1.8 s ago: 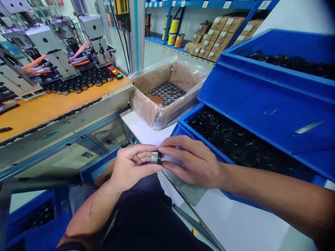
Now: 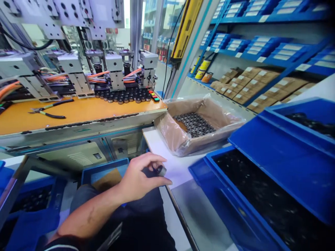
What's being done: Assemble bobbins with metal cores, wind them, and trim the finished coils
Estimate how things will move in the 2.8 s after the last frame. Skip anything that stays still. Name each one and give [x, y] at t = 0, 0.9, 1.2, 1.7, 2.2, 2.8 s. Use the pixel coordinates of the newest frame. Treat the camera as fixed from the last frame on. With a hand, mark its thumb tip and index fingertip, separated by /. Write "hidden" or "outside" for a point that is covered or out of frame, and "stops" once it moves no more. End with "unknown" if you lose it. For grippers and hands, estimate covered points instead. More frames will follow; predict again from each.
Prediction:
grey metal ring core: [163, 171] [175, 173] [189, 187] [190, 186] [190, 188] [195, 195]
black plastic bobbin half: [159, 169] [171, 173] [185, 185] [187, 185] [186, 187] [195, 198]
left hand: [172, 183]/[165, 165] [183, 187]/[181, 168] [197, 205]/[195, 181] [201, 205]/[197, 180] [200, 207]/[196, 182] [195, 203]/[204, 188]

